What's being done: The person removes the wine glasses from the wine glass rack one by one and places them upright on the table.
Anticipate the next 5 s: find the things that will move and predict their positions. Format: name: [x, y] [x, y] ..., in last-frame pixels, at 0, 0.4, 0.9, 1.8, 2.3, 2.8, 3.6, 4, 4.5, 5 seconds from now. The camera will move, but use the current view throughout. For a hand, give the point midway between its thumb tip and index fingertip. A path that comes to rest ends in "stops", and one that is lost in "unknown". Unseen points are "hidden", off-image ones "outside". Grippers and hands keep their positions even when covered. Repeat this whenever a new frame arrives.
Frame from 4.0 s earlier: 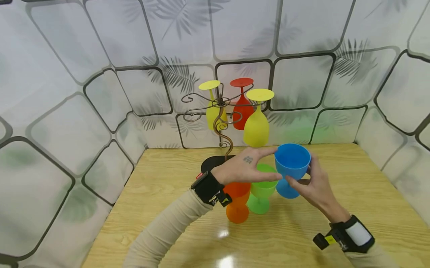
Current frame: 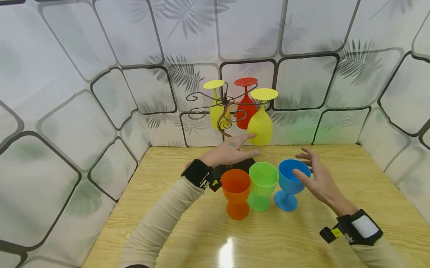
left hand: [257, 143] [252, 134] [254, 129] [253, 131] [252, 131] [251, 130] [248, 128] [248, 127] [251, 125] [251, 124]
right hand: [297, 158] [288, 136] [271, 124] [266, 126] [265, 127] [262, 127] [259, 125] [259, 124] stops

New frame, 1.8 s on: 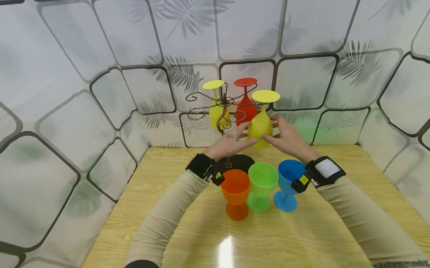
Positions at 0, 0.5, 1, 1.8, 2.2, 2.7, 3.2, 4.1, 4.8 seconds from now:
left hand: [253, 131] [252, 131] [250, 130] [248, 128] [248, 128] [250, 125] [250, 124] [257, 123] [260, 132]
right hand: [266, 127] [264, 127] [262, 127] [258, 126] [258, 124] [259, 122] [258, 121] [267, 120] [270, 130]

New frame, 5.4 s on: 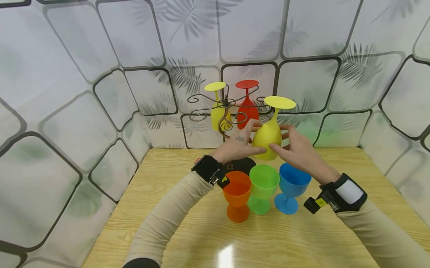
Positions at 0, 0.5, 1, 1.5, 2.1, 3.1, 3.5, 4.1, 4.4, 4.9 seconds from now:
yellow plastic goblet: [270, 132] [269, 134] [269, 135] [270, 138] [275, 144] [287, 150] [287, 156] [290, 160] [290, 163] [282, 173]
left hand: [263, 138] [263, 138] [262, 138] [263, 138] [266, 138] [267, 143] [269, 145] [270, 145] [269, 145] [267, 149]
right hand: [275, 135] [274, 137] [277, 140] [277, 148] [274, 150] [284, 155] [284, 156] [285, 155] [285, 157] [281, 164]

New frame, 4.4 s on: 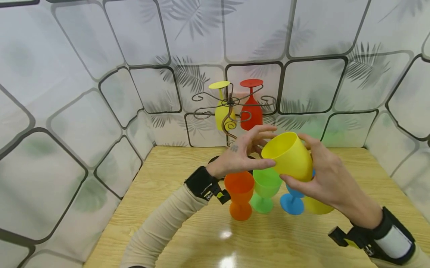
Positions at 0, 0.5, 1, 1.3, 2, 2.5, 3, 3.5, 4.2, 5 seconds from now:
yellow plastic goblet: [294, 163] [285, 173] [277, 181] [271, 187] [265, 197] [263, 202] [263, 206] [262, 208] stops
left hand: [273, 145] [271, 149] [268, 162] [267, 171] [263, 186] [263, 193] [264, 197] [262, 199] [261, 198] [256, 153]
right hand: [289, 156] [285, 164] [279, 170] [274, 177] [267, 191] [265, 197] [264, 199] [262, 202] [262, 201] [278, 174]

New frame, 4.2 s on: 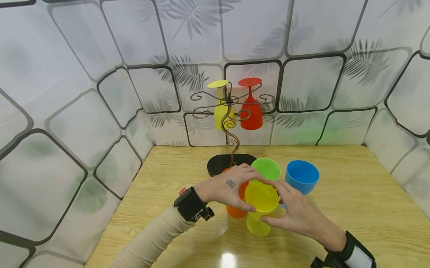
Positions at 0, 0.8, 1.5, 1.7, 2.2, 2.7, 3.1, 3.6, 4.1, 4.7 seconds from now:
left hand: [261, 196] [255, 152] [250, 129] [249, 126] [248, 123] [254, 120] [252, 115] [253, 115] [254, 116] [251, 116]
right hand: [261, 199] [277, 173] [272, 132] [268, 126] [265, 120] [261, 115] [258, 113] [258, 112] [259, 113] [261, 115]

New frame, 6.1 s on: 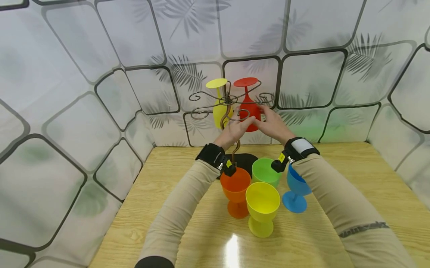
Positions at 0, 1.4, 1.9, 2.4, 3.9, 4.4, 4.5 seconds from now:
red plastic goblet: [249, 108] [252, 105] [260, 105] [270, 107] [279, 116] [279, 122] [280, 123]
right hand: [253, 112] [257, 109] [266, 109] [270, 109] [279, 118] [280, 124] [280, 125]

